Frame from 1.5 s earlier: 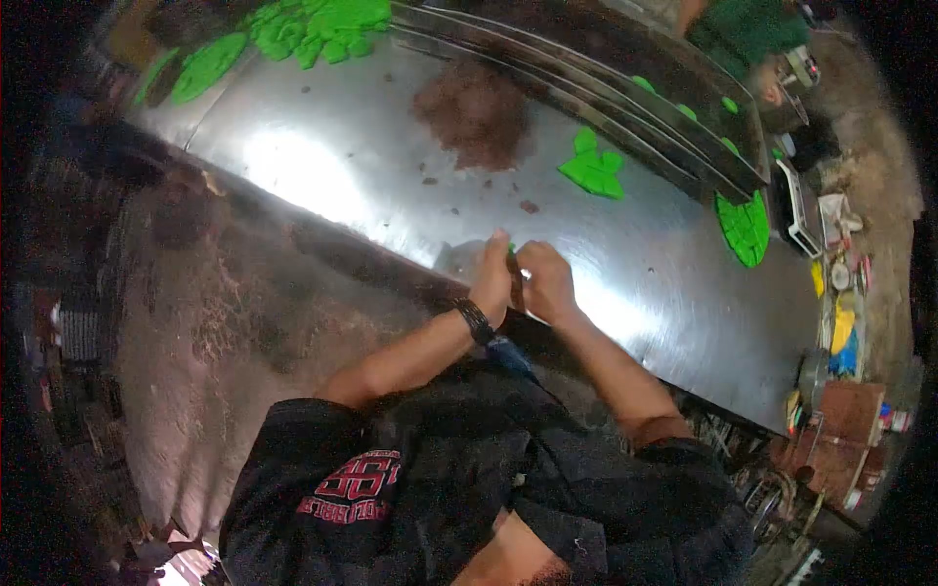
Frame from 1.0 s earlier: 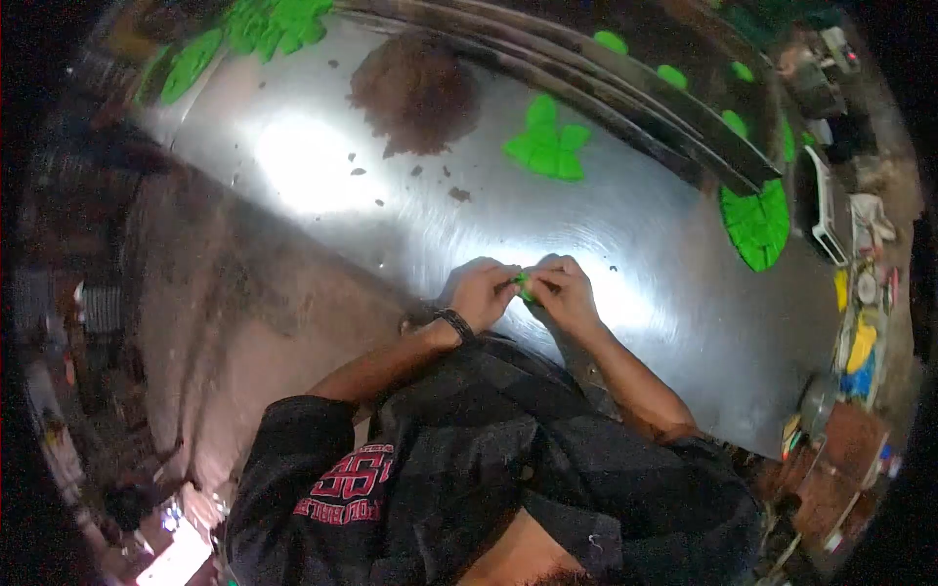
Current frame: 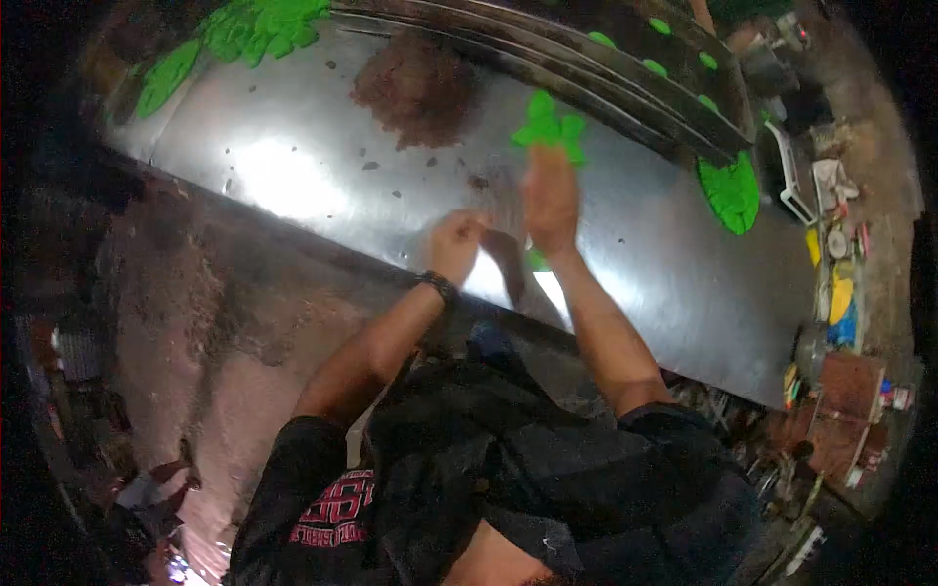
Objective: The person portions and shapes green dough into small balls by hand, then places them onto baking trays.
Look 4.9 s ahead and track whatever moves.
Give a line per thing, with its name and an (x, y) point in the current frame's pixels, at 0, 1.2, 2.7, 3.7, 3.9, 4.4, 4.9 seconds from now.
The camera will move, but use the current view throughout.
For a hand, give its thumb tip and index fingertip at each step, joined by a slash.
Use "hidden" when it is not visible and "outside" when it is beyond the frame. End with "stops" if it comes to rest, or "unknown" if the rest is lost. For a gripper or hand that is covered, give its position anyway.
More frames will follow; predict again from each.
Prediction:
green dough piece: hidden (497, 146) (457, 184) (536, 262) (535, 254) (520, 250) (504, 264)
left hand: (484, 224)/(486, 220) (482, 121)/(465, 117) (438, 172)/(450, 172) (529, 231)/(538, 234) (525, 249)/(526, 236) (516, 255)/(515, 241) (440, 252)/(437, 249)
right hand: (517, 200)/(520, 173) (534, 118)/(526, 95) (472, 187)/(461, 168) (547, 256)/(544, 248) (544, 260)/(541, 252) (530, 259)/(530, 247) (479, 210)/(488, 177)

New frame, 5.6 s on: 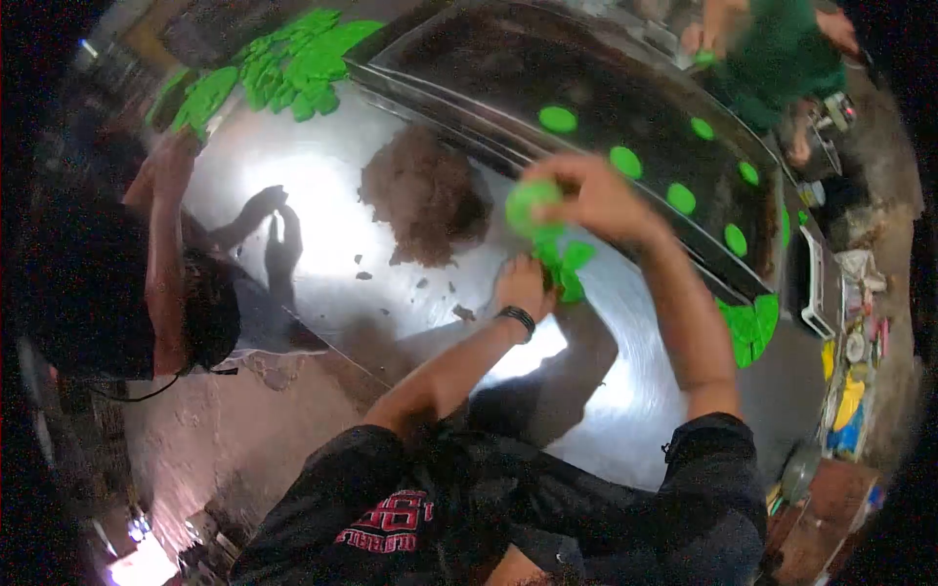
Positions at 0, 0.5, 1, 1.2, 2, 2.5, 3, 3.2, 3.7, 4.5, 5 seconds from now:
green dough piece: (532, 205) (489, 93) stops
green dough piece: (551, 270) (429, 312) (489, 389) (505, 395) (410, 329) (372, 394) (517, 417) (532, 406) (523, 395) (560, 372) (587, 353)
left hand: (550, 285)/(540, 273) (416, 295)/(407, 287) (475, 394)/(461, 359) (497, 398)/(492, 384) (378, 317)/(402, 307) (371, 394)/(385, 384) (525, 396)/(539, 396) (522, 406)/(530, 392) (518, 406)/(521, 386) (399, 406)/(399, 400) (435, 345)/(435, 318)
right hand: (535, 219)/(527, 187) (479, 180)/(476, 159) (497, 416)/(496, 401) (494, 355)/(497, 346) (428, 332)/(414, 311) (385, 418)/(387, 411) (528, 418)/(530, 411) (537, 415)/(538, 404) (533, 401)/(534, 392) (504, 359)/(523, 331) (595, 365)/(588, 338)

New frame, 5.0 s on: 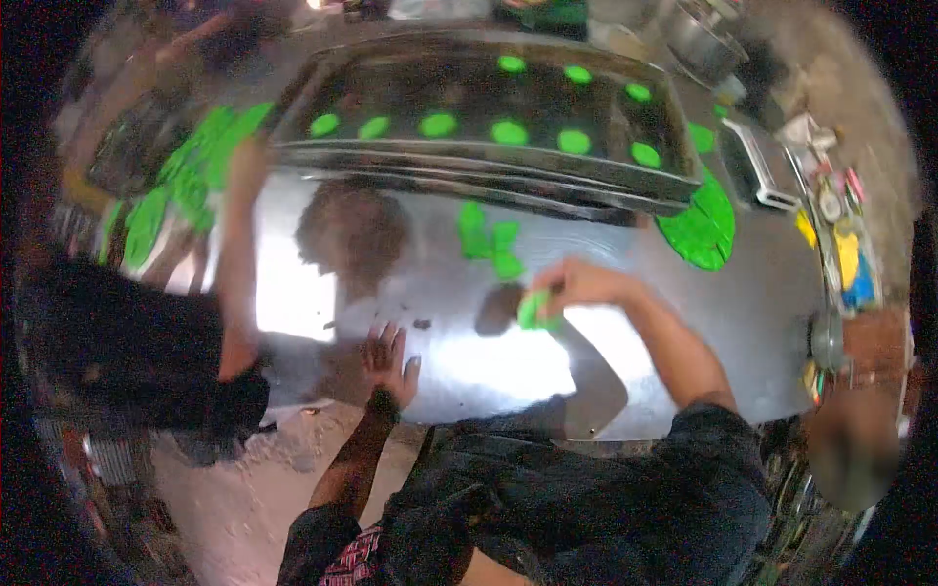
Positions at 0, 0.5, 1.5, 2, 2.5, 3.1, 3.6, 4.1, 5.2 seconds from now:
green dough piece: (535, 309) (644, 121) stops
green dough piece: (504, 234) (504, 234) (454, 375) (474, 374) (379, 339) (408, 392) (488, 389) (498, 388) hidden
left hand: (409, 360)/(399, 336) (413, 356)/(406, 334) (412, 367)/(420, 363) (475, 378)/(470, 368) (359, 342)/(375, 325) (387, 398)/(393, 381) (467, 362)/(505, 363) (495, 393)/(488, 386) (419, 355)/(414, 356)
right hand: (545, 316)/(531, 296) (651, 87)/(653, 75) (443, 403)/(442, 383) (412, 271)/(411, 267) (402, 264)/(402, 264) (415, 408)/(413, 395) (502, 409)/(493, 398) (512, 392)/(510, 385) (444, 365)/(444, 338)

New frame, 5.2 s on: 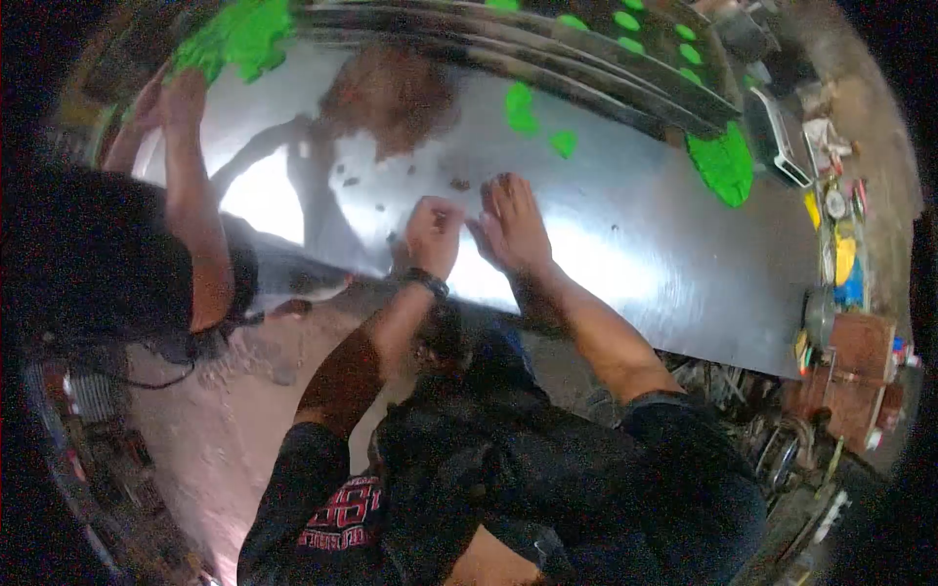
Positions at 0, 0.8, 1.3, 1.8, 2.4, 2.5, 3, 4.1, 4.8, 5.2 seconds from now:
green dough piece: (563, 144) (560, 160) (496, 185) (505, 253) (406, 193) (422, 191) (420, 249) (546, 247) (551, 251) (555, 253)
left hand: (461, 207)/(454, 209) (559, 155)/(550, 149) (465, 147)/(472, 177) (502, 256)/(497, 250) (369, 180)/(405, 168) (384, 179)/(415, 168) (421, 249)/(431, 239) (542, 249)/(542, 238) (441, 254)/(437, 253) (501, 223)/(501, 191)
right hand: (487, 222)/(491, 192) outside (496, 195)/(494, 189) (463, 154)/(463, 157) (447, 136)/(431, 130) (458, 171)/(436, 151) (450, 278)/(445, 269) (558, 247)/(557, 236) (495, 217)/(501, 185) (555, 249)/(542, 228)

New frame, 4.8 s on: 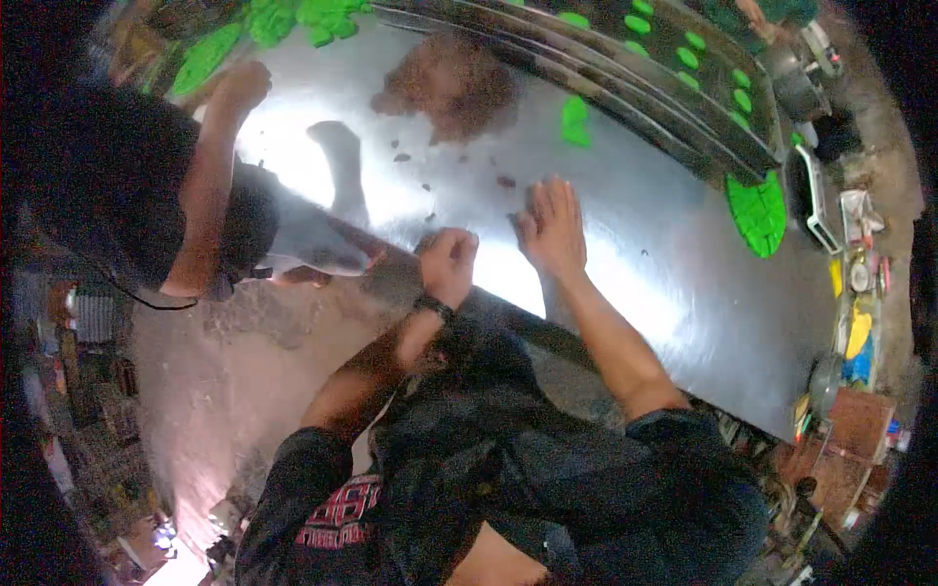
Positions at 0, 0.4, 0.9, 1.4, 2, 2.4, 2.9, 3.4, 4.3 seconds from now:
green dough piece: (581, 264) (585, 266) (588, 4) stops
green dough piece: (576, 133) (576, 133) (576, 133) (570, 140) (453, 270) (585, 244) (529, 254) (480, 218) (525, 244)
left hand: (477, 243)/(473, 241) (540, 226)/(545, 195) (523, 194)/(496, 160) (501, 230)/(493, 205) (435, 234)/(445, 253) (564, 238)/(556, 224) (516, 231)/(529, 230) (463, 203)/(474, 196) (504, 209)/(544, 224)
right hand: (535, 218)/(546, 190) (588, 260)/(578, 238) outside (573, 134)/(581, 136) (456, 284)/(464, 261) (598, 275)/(593, 264) (506, 94)/(501, 89) (530, 146)/(515, 134) (532, 247)/(542, 234)

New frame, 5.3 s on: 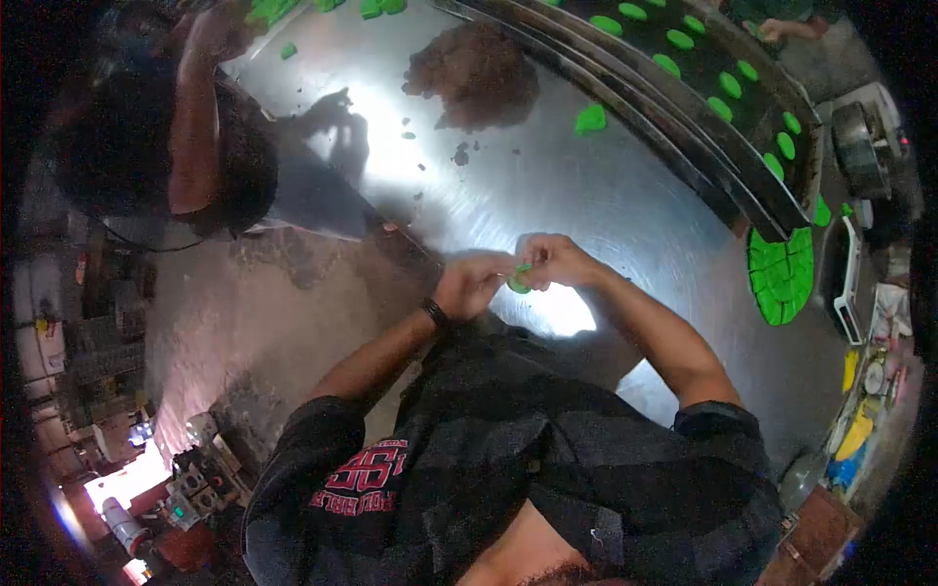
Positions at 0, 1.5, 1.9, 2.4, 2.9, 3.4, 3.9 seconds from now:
green dough piece: (520, 277) (540, 193) (581, 58) outside stops
left hand: (506, 284)/(514, 266) (453, 205)/(451, 192) (449, 221)/(447, 200) (453, 207)/(450, 192) (457, 200)/(460, 188) (655, 247)/(657, 237) (766, 292)/(760, 292)
right hand: (523, 281)/(526, 267) (543, 198)/(538, 172) outside outside (544, 161)/(545, 157) (780, 320)/(777, 321) (805, 264)/(814, 261)

